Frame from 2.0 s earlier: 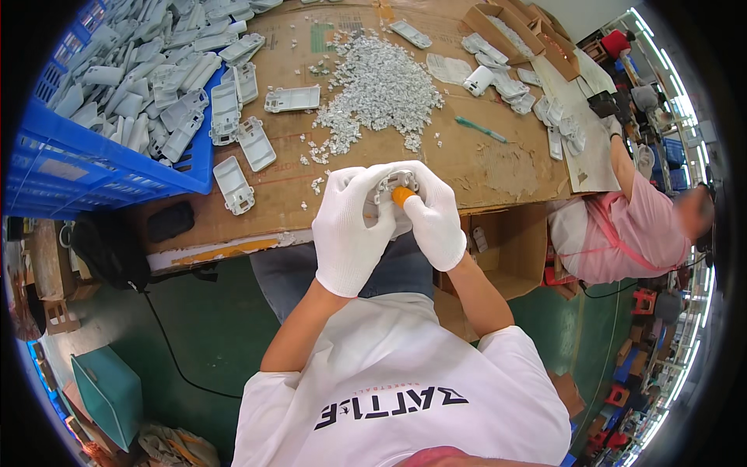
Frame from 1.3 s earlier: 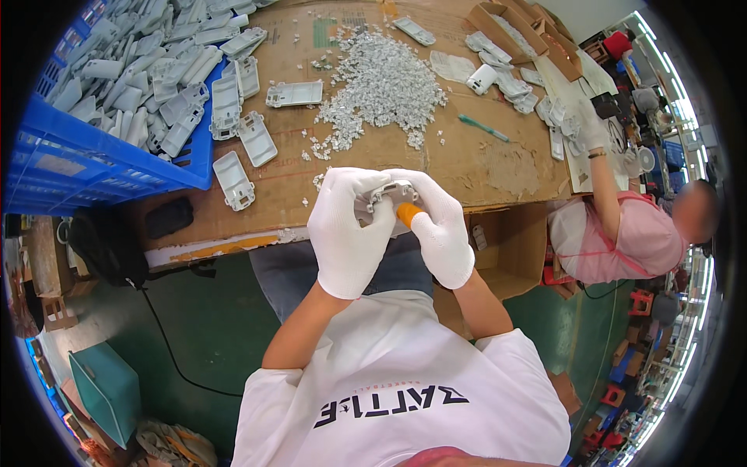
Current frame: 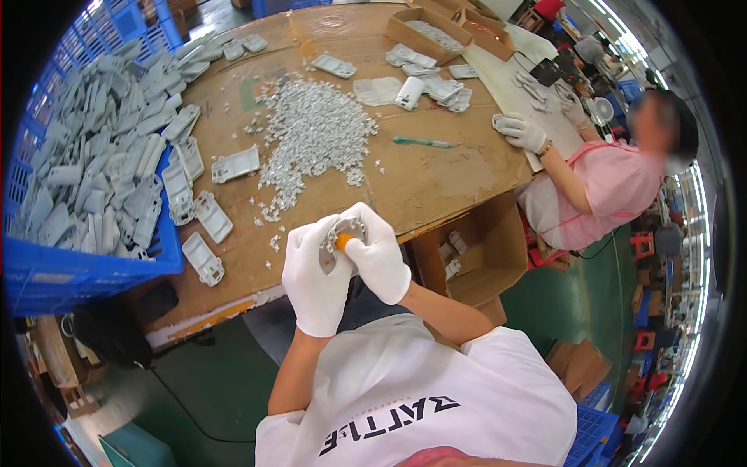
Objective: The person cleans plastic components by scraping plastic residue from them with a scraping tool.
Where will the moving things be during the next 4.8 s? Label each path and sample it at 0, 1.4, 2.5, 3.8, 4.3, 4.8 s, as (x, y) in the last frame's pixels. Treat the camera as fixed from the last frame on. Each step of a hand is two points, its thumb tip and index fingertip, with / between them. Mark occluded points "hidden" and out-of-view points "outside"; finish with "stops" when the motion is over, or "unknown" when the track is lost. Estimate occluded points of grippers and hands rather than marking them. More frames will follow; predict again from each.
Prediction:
grey plastic housing: (463, 71) (463, 71) (441, 77) (324, 264) (334, 240) (344, 229)
left hand: (340, 249)/(337, 219) (303, 256)/(309, 240) (299, 263)/(309, 252) (317, 271)/(304, 236) (330, 241)/(314, 212) (339, 236)/(328, 211)
right hand: (345, 242)/(340, 232) (507, 120)/(511, 115) (441, 91)/(442, 90) (366, 189)/(359, 184) (376, 194)/(372, 189) (344, 224)/(340, 211)

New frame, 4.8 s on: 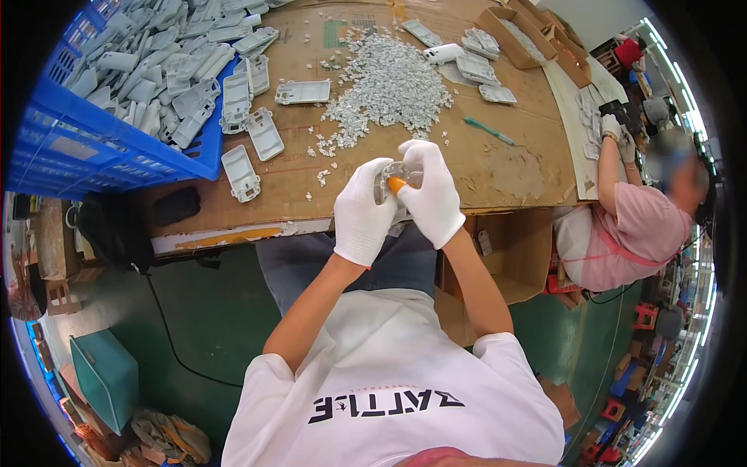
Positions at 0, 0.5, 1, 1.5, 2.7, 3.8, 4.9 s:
grey plastic housing: (397, 184) (404, 192) (397, 200) (403, 200) (389, 202) (388, 196) (412, 189)
left hand: (389, 190)/(387, 162) (404, 198)/(408, 168) (391, 201)/(397, 166) (397, 207)/(405, 170) (388, 201)/(387, 188) (389, 191)/(387, 184) (406, 204)/(403, 169)
right hand: (398, 181)/(399, 166) (407, 190)/(404, 176) (408, 199)/(392, 173) (414, 204)/(396, 169) (403, 224)/(397, 173) (394, 213)/(402, 171) (415, 212)/(406, 188)

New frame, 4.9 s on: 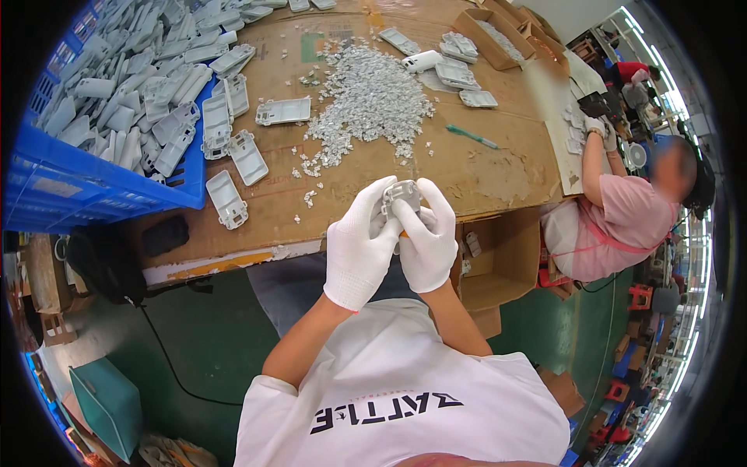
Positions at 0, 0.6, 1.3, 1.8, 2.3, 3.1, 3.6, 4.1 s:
grey plastic housing: (399, 203) (388, 193) (425, 186) (442, 179) hidden hidden hidden hidden
grey plastic housing: (226, 198) (226, 198) (226, 198) (226, 198) (219, 192) (247, 191) (297, 198) (342, 204)
left hand: (395, 219)/(389, 184) (384, 205)/(376, 172) (420, 194)/(420, 162) (397, 201)/(391, 155) (238, 218)/(226, 193) (246, 195)/(242, 189) (296, 204)/(278, 157) (333, 212)/(323, 158)
right hand: (404, 225)/(394, 204) (399, 231)/(396, 201) (427, 229)/(423, 206) (446, 215)/(443, 199) (533, 136)/(536, 120) (394, 172)/(395, 166) stops

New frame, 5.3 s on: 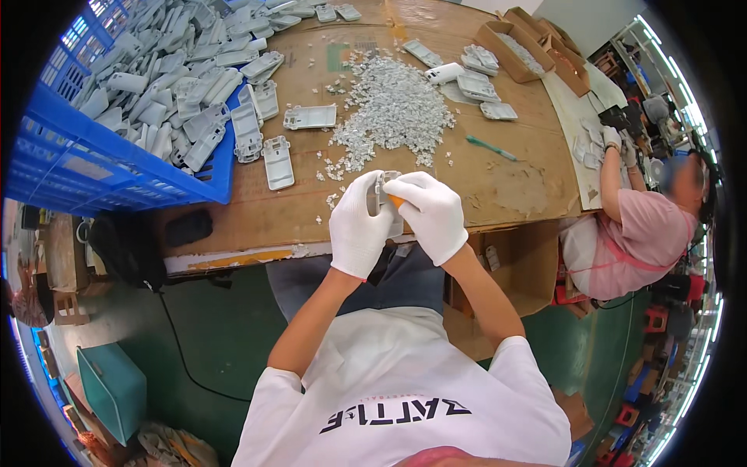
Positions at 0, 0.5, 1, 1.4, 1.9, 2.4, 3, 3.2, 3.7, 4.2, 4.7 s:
grey plastic housing: (389, 198) (383, 198) (385, 196) (383, 200) (376, 191) (384, 191) (388, 192) (391, 188) (379, 183) (391, 195) (393, 203)
left hand: (386, 202)/(378, 175) (382, 201)/(373, 171) (382, 201)/(377, 171) (382, 203)/(380, 175) (376, 200)/(371, 170) (383, 204)/(382, 173) (384, 205)/(384, 176) (384, 200)/(385, 174) (380, 193)/(373, 166) (393, 203)/(385, 171) (392, 213)/(394, 174)
right hand: (403, 198)/(391, 188) (395, 191)/(390, 181) (392, 184)/(388, 163) (393, 195)/(382, 182) (384, 188)/(371, 181) (397, 189)/(379, 184) (396, 193)/(381, 185) (396, 192)/(384, 179) (388, 183)/(378, 171) (396, 194)/(396, 189) (403, 204)/(391, 194)

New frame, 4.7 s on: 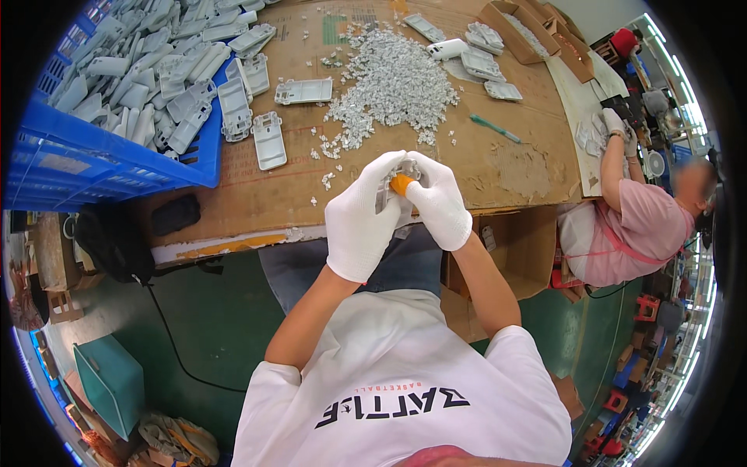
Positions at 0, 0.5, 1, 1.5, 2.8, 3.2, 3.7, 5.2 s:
grey plastic housing: (397, 187) (391, 198) (388, 192) (380, 195) (389, 197) (392, 206) (397, 206) (410, 182)
left hand: (392, 195)/(396, 154) (385, 204)/(391, 162) (384, 202)/(378, 155) (379, 207)/(375, 161) (391, 208)/(379, 165) (395, 216)/(383, 172) (396, 214)/(391, 170) (406, 191)/(395, 148)
right hand: (404, 185)/(392, 175) (396, 195)/(386, 185) (401, 212)/(388, 186) (398, 218)/(380, 192) (399, 223)/(396, 196) (402, 227)/(402, 204) (406, 225)/(405, 201) (416, 241)/(411, 195)

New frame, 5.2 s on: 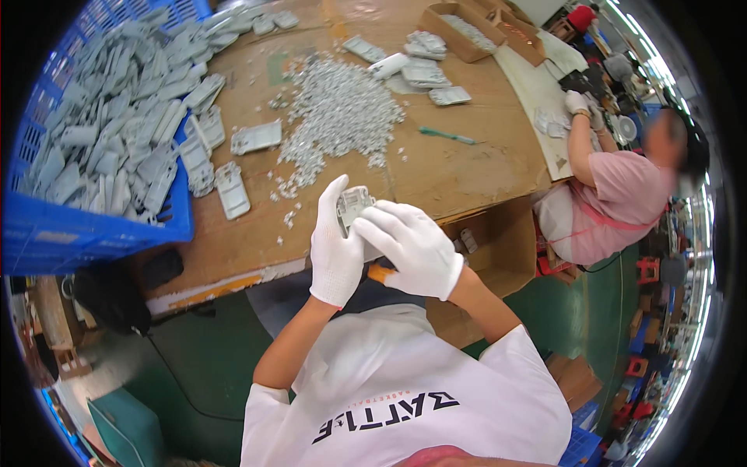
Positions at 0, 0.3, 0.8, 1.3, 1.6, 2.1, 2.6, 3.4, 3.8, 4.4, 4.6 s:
grey plastic housing: (356, 212) (423, 174) (517, 111) stops
grey plastic housing: (232, 190) (232, 190) (226, 189) (252, 207) (294, 229) (331, 215) (338, 220) (343, 220) stops
left hand: (359, 218)/(342, 179) (389, 200)/(363, 160) (241, 204)/(227, 191) (245, 207)/(226, 182) (290, 230)/(282, 197) (327, 215)/(312, 181) (335, 221)/(323, 191) (347, 224)/(335, 193) stops
right hand: (379, 263)/(362, 223) (431, 178)/(432, 163) (471, 131)/(476, 119) (391, 166)/(385, 161) (395, 170)/(393, 163) (400, 178)/(394, 168) (344, 209)/(342, 197) (372, 239)/(351, 215) stops

